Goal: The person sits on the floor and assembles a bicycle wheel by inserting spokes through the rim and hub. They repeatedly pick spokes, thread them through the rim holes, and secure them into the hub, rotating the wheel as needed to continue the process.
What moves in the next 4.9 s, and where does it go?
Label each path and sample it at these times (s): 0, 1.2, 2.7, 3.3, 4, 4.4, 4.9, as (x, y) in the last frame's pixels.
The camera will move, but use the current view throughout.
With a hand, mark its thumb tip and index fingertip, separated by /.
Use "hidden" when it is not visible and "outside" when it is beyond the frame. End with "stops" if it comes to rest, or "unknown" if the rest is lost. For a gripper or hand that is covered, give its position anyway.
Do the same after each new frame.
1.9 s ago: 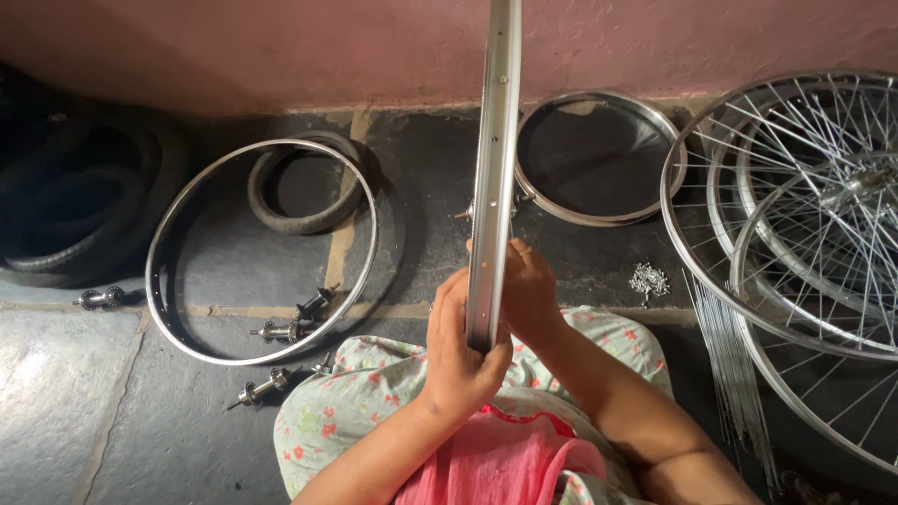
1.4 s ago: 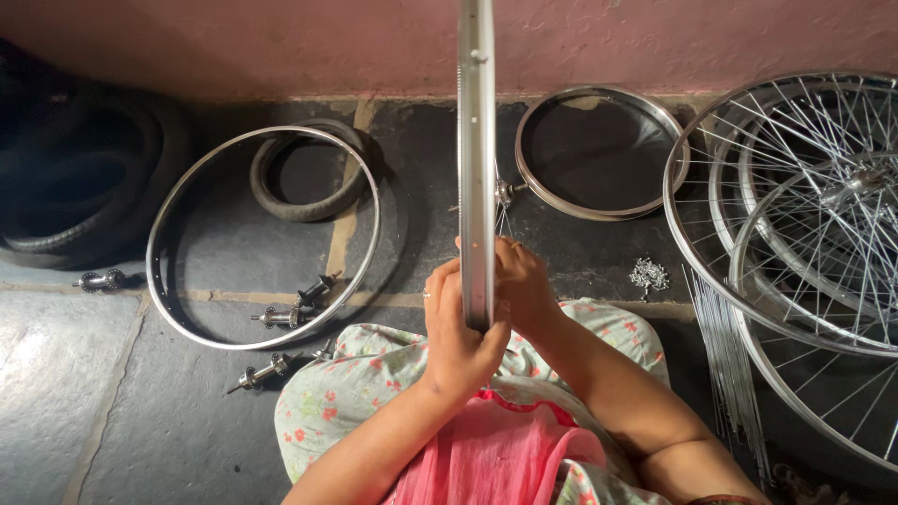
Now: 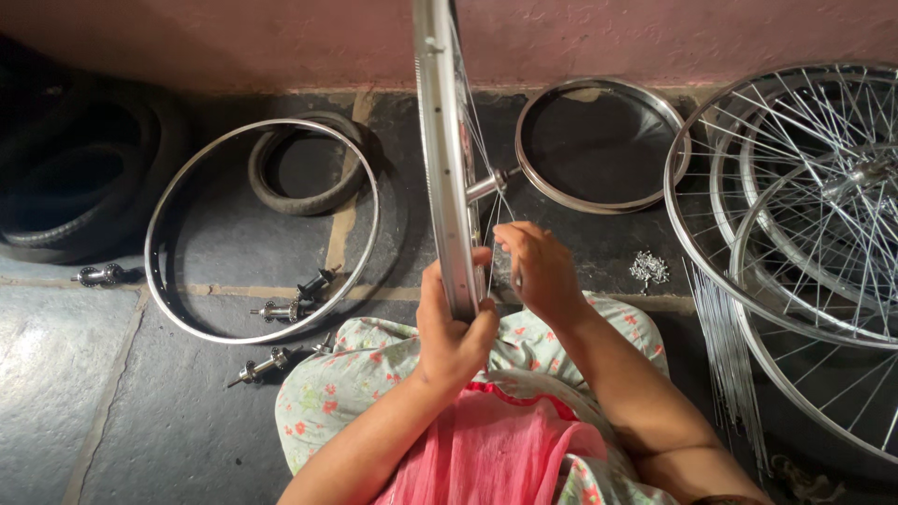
partly laced silver bicycle wheel: (453, 171) (488, 174) (477, 156) (482, 156) (490, 156) stops
left hand: (486, 305)/(467, 255) (496, 313)/(492, 283) (495, 312)/(492, 298) (497, 302)/(493, 290) (515, 288)/(505, 255) (514, 294)/(506, 256) (516, 297)/(507, 261)
right hand: (511, 245)/(499, 230) (481, 269)/(485, 252) (633, 275)/(638, 278) (620, 249)/(622, 238) (489, 298)/(487, 281) (474, 301)/(493, 284) (495, 305)/(490, 291)

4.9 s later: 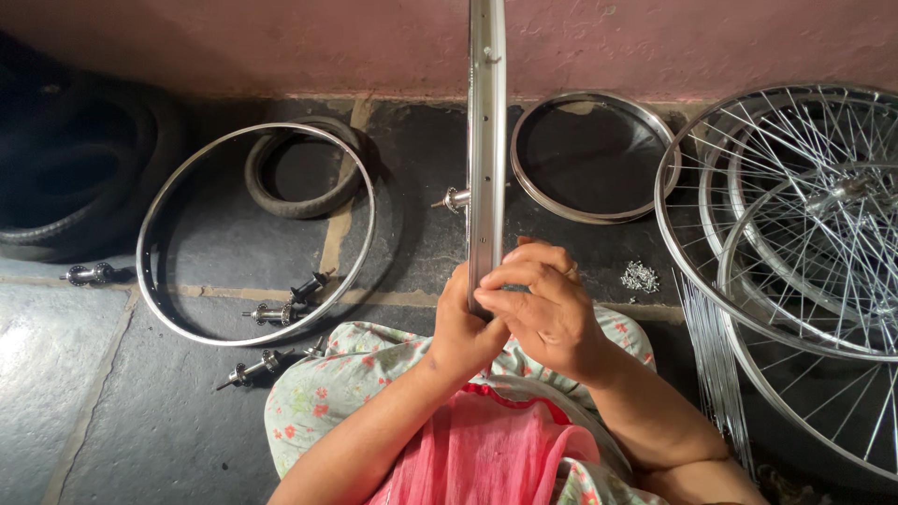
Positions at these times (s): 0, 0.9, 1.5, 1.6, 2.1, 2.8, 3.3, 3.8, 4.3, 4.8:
partly laced silver bicycle wheel: (485, 168) (487, 167) (484, 169) (484, 170) (483, 172) (487, 170) (486, 172) (467, 186) (458, 163) (444, 152)
small metal spoke nipple: hidden hidden hidden hidden (481, 300) (483, 298) (479, 305) (461, 329) hidden hidden
left hand: (510, 302)/(501, 266) (511, 308)/(505, 275) (507, 311)/(501, 279) (508, 311)/(501, 281) (495, 313)/(494, 303) (500, 311)/(495, 299) (505, 307)/(503, 282) (475, 336)/(477, 311) (464, 224)/(444, 181) (474, 281)/(456, 252)

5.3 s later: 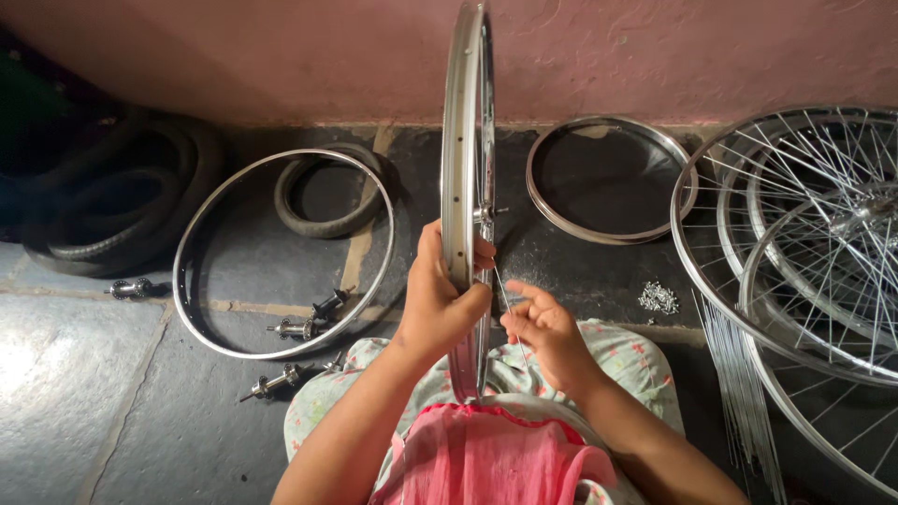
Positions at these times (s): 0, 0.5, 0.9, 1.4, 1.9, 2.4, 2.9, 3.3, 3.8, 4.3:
partly laced silver bicycle wheel: (467, 201) (485, 209) (475, 209) (479, 209) (474, 209) (453, 203) (450, 202) (477, 202) (481, 204) (492, 207)
small metal spoke nipple: hidden hidden hidden hidden hidden hidden hidden (531, 252) (507, 266) (478, 282)
left hand: (480, 283)/(468, 226) (487, 300)/(474, 278) (475, 298)/(462, 279) (483, 297)/(473, 259) (479, 308)/(480, 276) (445, 297)/(448, 259) (445, 284)/(446, 255) (488, 295)/(485, 262) (505, 295)/(496, 271) (514, 301)/(506, 278)
right hand: (510, 319)/(506, 290) (495, 263)/(486, 246) (487, 261)/(476, 243) (486, 267)/(478, 245) (574, 269)/(585, 242) (636, 304)/(656, 299) (670, 280)/(671, 285) (540, 253)/(544, 243) (478, 279)/(482, 268) (480, 283)/(495, 271)

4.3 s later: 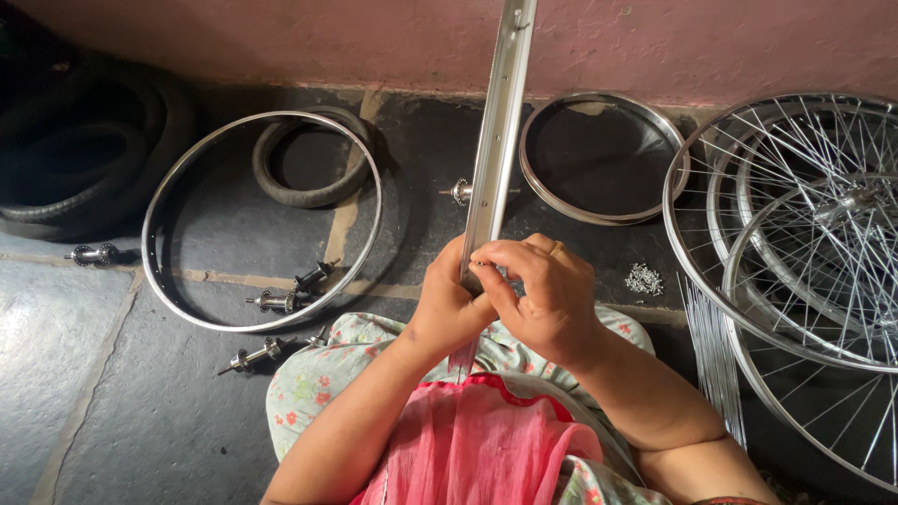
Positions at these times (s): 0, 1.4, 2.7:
partly laced silver bicycle wheel: (490, 182) (498, 187) (508, 186)
small metal spoke nipple: (476, 262) hidden (491, 283)
right hand: (476, 263)/(494, 251) (474, 283)/(475, 268) (469, 290)/(494, 267)

